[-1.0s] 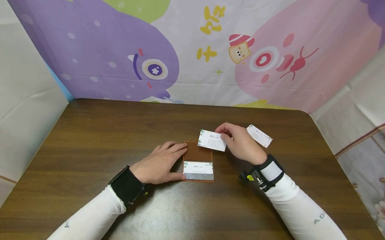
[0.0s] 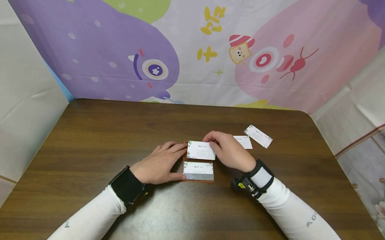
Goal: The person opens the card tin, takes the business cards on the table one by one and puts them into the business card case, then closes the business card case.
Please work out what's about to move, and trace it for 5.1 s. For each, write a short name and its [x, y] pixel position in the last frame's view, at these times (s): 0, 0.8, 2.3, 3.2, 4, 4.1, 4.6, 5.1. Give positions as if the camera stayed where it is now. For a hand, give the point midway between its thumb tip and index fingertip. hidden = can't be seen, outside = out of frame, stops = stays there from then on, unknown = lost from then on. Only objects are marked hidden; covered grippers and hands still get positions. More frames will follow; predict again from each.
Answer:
white floral business card: [201, 151] [199, 158] [198, 168] stops
right hand: [204, 141] [200, 148] [201, 158] [202, 160] [220, 146] [223, 144] [233, 141] [238, 139]

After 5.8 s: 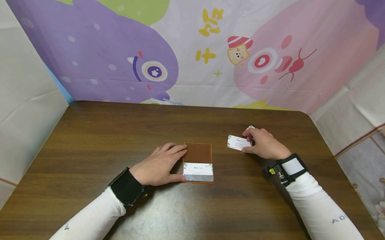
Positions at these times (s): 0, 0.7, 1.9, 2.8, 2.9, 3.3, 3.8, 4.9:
white floral business card: [239, 143] [240, 142] [234, 139] [221, 141] [220, 141] [214, 143] [207, 147] [198, 158]
right hand: [239, 143] [239, 142] [238, 133] [225, 134] [223, 134] [218, 136] [212, 140] [203, 148]

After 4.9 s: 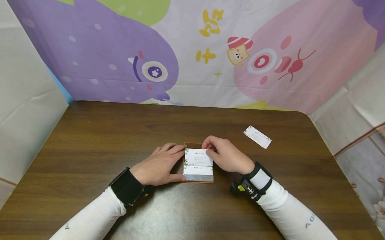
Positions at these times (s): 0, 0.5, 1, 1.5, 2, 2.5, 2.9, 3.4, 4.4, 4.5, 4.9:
white floral business card: [199, 157] [198, 162] [198, 166] [198, 169] stops
right hand: [203, 148] [202, 152] [203, 159] [202, 161] [201, 163] [204, 159] [210, 154] [222, 146] [248, 135] [250, 135] [253, 136]

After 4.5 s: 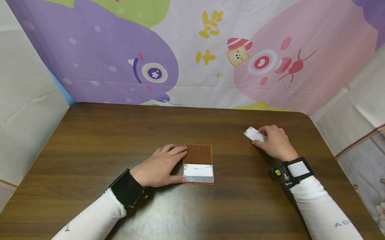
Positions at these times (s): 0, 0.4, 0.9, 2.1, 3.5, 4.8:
white floral business card: [256, 136] [256, 137] [256, 139] [249, 136] [225, 138] [201, 153]
right hand: [251, 136] [254, 137] [255, 136] [251, 132] [228, 132] [203, 145]

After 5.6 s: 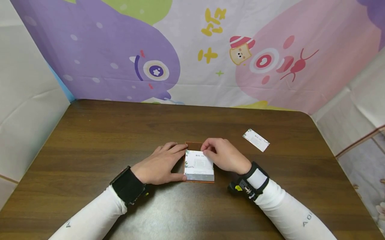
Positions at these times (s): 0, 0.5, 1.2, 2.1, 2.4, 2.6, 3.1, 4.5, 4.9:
white floral business card: [199, 160] [199, 165] [199, 168] stops
right hand: [201, 150] [200, 154] [200, 159] [205, 154] [212, 148] [218, 145] [235, 139] [251, 139] [253, 135]

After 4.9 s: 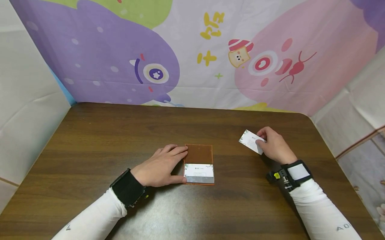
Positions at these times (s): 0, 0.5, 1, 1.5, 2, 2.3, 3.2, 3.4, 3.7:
white floral business card: [252, 142] [250, 140] [244, 139] [234, 139] [222, 137] [216, 140] [199, 154] [197, 155] hidden
right hand: [252, 137] [252, 134] [246, 133] [237, 132] [226, 132] [219, 134] [202, 145] [200, 146] unknown

